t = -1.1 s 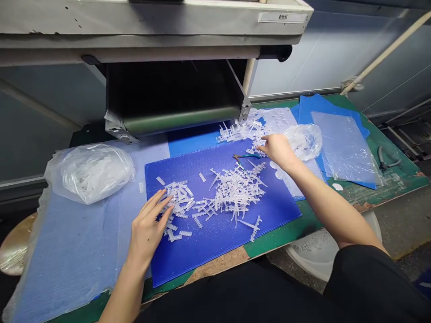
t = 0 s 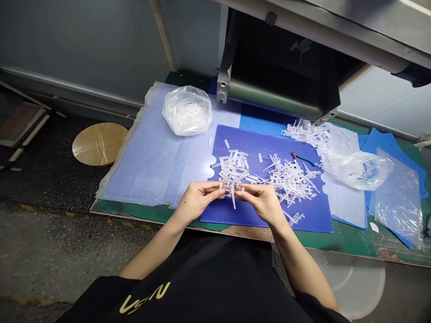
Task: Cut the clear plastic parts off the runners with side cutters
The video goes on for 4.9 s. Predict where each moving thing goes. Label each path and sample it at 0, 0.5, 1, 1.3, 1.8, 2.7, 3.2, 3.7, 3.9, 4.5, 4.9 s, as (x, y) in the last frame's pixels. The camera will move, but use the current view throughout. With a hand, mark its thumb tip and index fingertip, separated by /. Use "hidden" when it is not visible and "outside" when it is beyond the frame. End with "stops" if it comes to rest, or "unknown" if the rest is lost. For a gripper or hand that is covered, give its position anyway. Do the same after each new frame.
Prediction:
clear plastic runner: (232, 188) (225, 182) (226, 185) (249, 191) (298, 208) outside (406, 297) outside (390, 284) hidden hidden
left hand: (228, 192)/(230, 185) (219, 182)/(219, 179) (225, 182)/(222, 179) (248, 189)/(242, 184) (277, 200)/(272, 196) (378, 294)/(396, 282) (397, 297)/(385, 290) (373, 290)/(411, 296) (341, 261)/(362, 261) (265, 199)/(274, 200) (252, 188)/(263, 188)
right hand: (235, 192)/(232, 184) (230, 185)/(230, 170) (235, 193)/(231, 190) (260, 196)/(257, 192) (303, 208)/(299, 206) outside (403, 305)/(400, 303) outside (398, 294)/(409, 296) (305, 136)/(307, 133) (298, 123)/(299, 124)

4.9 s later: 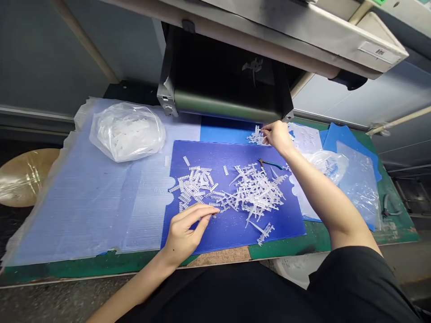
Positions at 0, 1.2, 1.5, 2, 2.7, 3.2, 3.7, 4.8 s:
clear plastic runner: (259, 137) (202, 222) (194, 227) (192, 208) (202, 214) (278, 193) hidden hidden
clear plastic runner: hidden hidden hidden hidden hidden (265, 146) (266, 140) (171, 229)
left hand: (209, 215)/(219, 214) (197, 232)/(202, 214) (187, 228)/(194, 217) (183, 215)/(185, 207) (196, 216)/(196, 209) (219, 174)/(221, 168) (260, 136)/(258, 137) (175, 228)/(178, 216)
right hand: (258, 129)/(260, 130) (207, 228)/(208, 216) (199, 235)/(198, 223) (202, 207)/(202, 194) (209, 215)/(206, 209) (284, 199)/(284, 189) (304, 205)/(302, 197) (192, 217)/(193, 207)

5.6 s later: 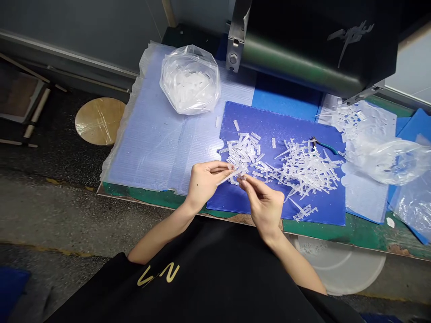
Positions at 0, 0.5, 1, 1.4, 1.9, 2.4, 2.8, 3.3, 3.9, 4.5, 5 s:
clear plastic runner: (237, 174) (351, 173) hidden hidden hidden hidden hidden hidden hidden hidden hidden
clear plastic runner: hidden hidden hidden (374, 112) (273, 168) (243, 177) (249, 170) (254, 176) (320, 188) hidden hidden
clear plastic runner: (350, 37) (350, 37) (350, 37) (350, 37) (350, 37) (350, 37) (350, 37) (350, 37) (350, 37) (308, 103) (294, 138)
left hand: (238, 169)/(234, 168) (247, 159)/(253, 147) (251, 160)/(258, 150) (250, 163)/(257, 156) (260, 171)/(264, 167) (235, 173)/(238, 169) (241, 177)/(241, 171) (249, 174)/(246, 170) (272, 174)/(268, 166) (246, 155)/(247, 143) (260, 163)/(260, 137)
right hand: (244, 182)/(241, 174) (356, 182)/(355, 170) (344, 121)/(349, 111) (394, 107)/(382, 104) (293, 169)/(282, 155) (253, 182)/(250, 171) (253, 170)/(251, 165) (262, 177)/(256, 169) (326, 192)/(324, 183) (322, 100)/(309, 100) (306, 147)/(301, 150)

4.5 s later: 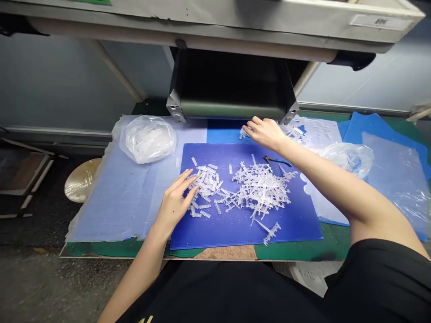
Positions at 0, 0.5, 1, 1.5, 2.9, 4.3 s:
clear plastic runner: (245, 133) (211, 169) (178, 219) (180, 198) (273, 182) hidden
left hand: (197, 187)/(199, 176) (195, 195)/(198, 171) (188, 215)/(199, 208) (181, 203)/(190, 198) (202, 187)/(207, 176) (191, 214)/(202, 210)
right hand: (253, 129)/(246, 130) (230, 172)/(232, 174) (203, 216)/(205, 208) (202, 195)/(205, 181) (285, 171)/(278, 170) (207, 215)/(208, 208)

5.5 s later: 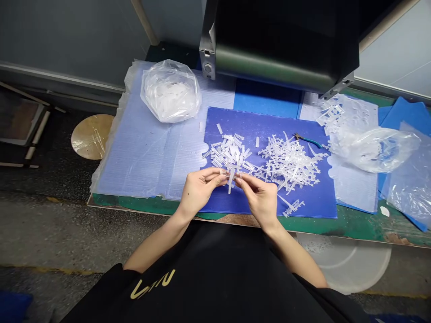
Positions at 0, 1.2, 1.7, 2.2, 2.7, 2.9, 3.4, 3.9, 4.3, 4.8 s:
clear plastic runner: hidden (349, 126) (337, 144) (309, 173) (296, 188) (366, 160) hidden hidden hidden hidden
clear plastic runner: hidden hidden hidden hidden hidden hidden hidden (356, 97) (268, 187) (225, 190)
left hand: (227, 174)/(227, 173) (228, 162)/(235, 150) (221, 170)/(229, 153) (232, 189)/(240, 180) (266, 207)/(274, 184) (258, 192)/(264, 185) (254, 176)/(261, 175) (241, 174)/(249, 172) (243, 196)/(248, 166) (217, 190)/(223, 182)
right hand: (235, 182)/(232, 176) (347, 130)/(344, 123) (336, 145)/(342, 139) (339, 175)/(332, 169) (323, 193)/(315, 187) (372, 170)/(365, 161) (361, 108)/(361, 108) (362, 83)/(370, 81) (290, 193)/(288, 186) (235, 196)/(232, 185)

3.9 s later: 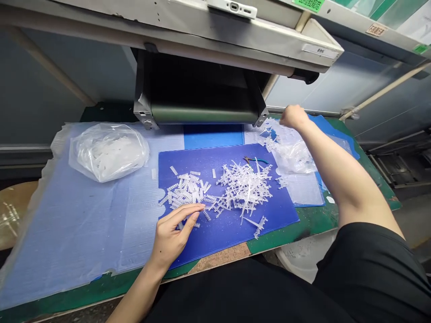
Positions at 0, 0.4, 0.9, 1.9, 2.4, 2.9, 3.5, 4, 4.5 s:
clear plastic runner: (275, 124) (216, 226) (182, 239) (178, 218) (209, 219) (361, 253) (348, 236) (284, 181) hidden
left hand: (196, 215)/(203, 210) (196, 243)/(198, 207) (172, 243)/(180, 230) (170, 220)/(175, 213) (197, 219)/(197, 212) (190, 195)/(190, 187) (193, 194)/(188, 187) (186, 199)/(189, 190) (176, 198)/(183, 184)
right hand: (274, 115)/(279, 113) (234, 226)/(230, 220) (191, 243)/(189, 231) (192, 212)/(183, 204) (217, 223)/(215, 214) (362, 257)/(369, 253) (349, 245)/(349, 240) (287, 180)/(287, 179) (272, 142)/(274, 134)

